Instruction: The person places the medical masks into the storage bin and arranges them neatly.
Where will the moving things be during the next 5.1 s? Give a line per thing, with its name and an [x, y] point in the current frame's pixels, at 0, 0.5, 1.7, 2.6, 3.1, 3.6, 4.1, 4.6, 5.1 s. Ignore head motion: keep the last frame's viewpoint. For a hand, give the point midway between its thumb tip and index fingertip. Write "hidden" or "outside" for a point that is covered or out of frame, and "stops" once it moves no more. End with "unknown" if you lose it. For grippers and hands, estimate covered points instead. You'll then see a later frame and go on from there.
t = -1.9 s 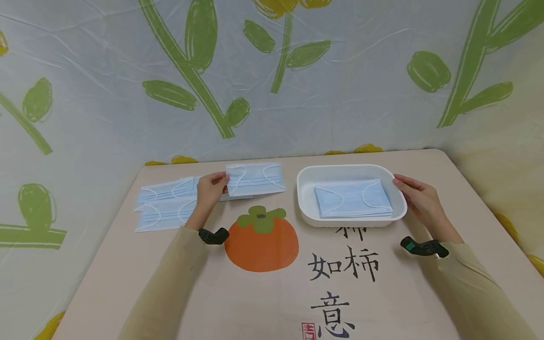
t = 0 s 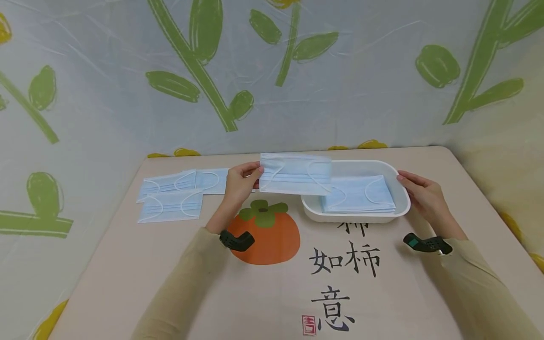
light blue medical mask: [295, 174] [314, 178] [347, 183] [358, 186] [362, 187] [359, 189] [358, 193] stops
left hand: [271, 167] [291, 169] [327, 174] [340, 176] [342, 177] [338, 178] [338, 183] [333, 180] [327, 178]

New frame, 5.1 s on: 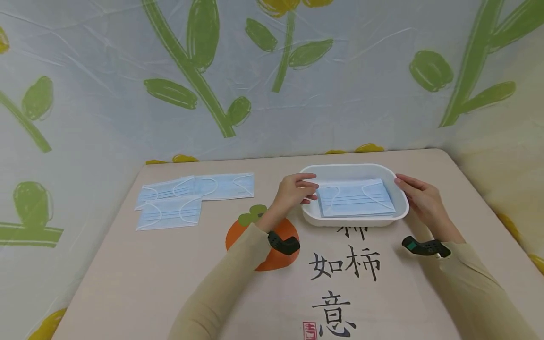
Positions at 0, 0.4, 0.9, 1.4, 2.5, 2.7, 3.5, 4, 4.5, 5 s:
left hand: [325, 182] [315, 184] [296, 185] [271, 191] [231, 200] [222, 199] [193, 201] [175, 201] [160, 200] [153, 203]

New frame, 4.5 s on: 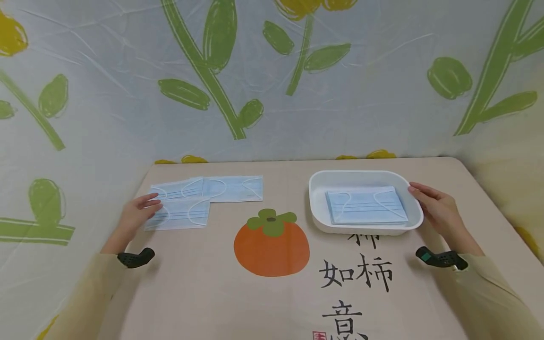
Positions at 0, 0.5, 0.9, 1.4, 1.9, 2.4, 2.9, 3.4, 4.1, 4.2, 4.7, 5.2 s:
light blue medical mask: [178, 214] [178, 214] [178, 214] [181, 214] [182, 214] [185, 216] [194, 214] [201, 213] [216, 211] [220, 211] [235, 206] [247, 202]
left hand: [169, 200] [161, 203] [162, 207] [161, 211] [163, 213] [162, 212] [168, 206] [172, 203] [187, 201] [190, 200] [206, 197] [219, 195]

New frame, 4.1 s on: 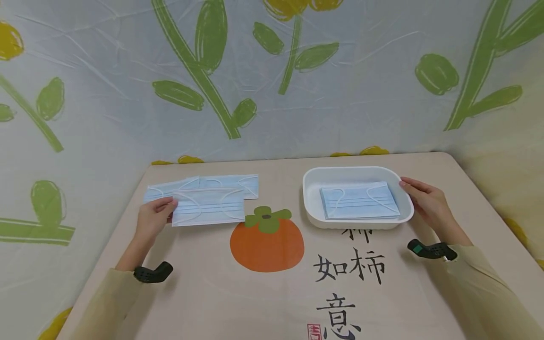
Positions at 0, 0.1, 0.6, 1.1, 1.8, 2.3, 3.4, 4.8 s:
light blue medical mask: [208, 207] [212, 207] [227, 203] [239, 200] [257, 194] [275, 190] [319, 188] [360, 189]
left hand: [183, 200] [186, 199] [201, 196] [214, 193] [232, 186] [250, 182] [293, 180] [336, 181]

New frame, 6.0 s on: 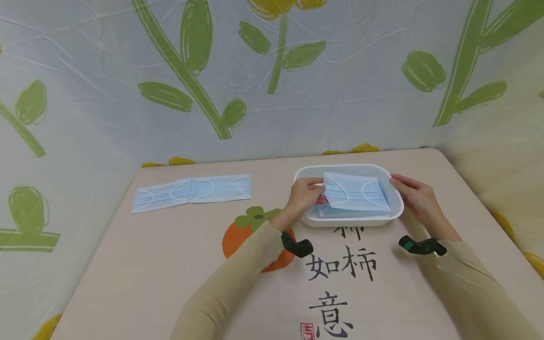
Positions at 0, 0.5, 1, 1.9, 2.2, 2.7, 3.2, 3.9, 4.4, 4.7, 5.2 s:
left hand: [334, 184] [335, 185] [331, 185] [321, 179] [312, 178] [298, 179] [278, 183] [247, 187] [226, 188] [215, 186] [207, 181]

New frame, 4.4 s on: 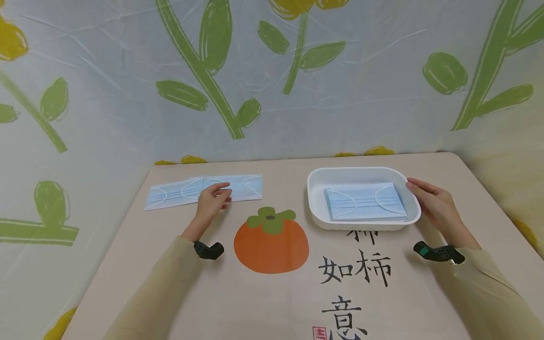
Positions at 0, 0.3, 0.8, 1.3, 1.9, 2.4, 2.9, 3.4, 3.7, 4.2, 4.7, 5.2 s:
left hand: [239, 187] [228, 186] [219, 181] [218, 183] [221, 187] [221, 189] [223, 189] [217, 187] [214, 186] [215, 188] [215, 183] [219, 179]

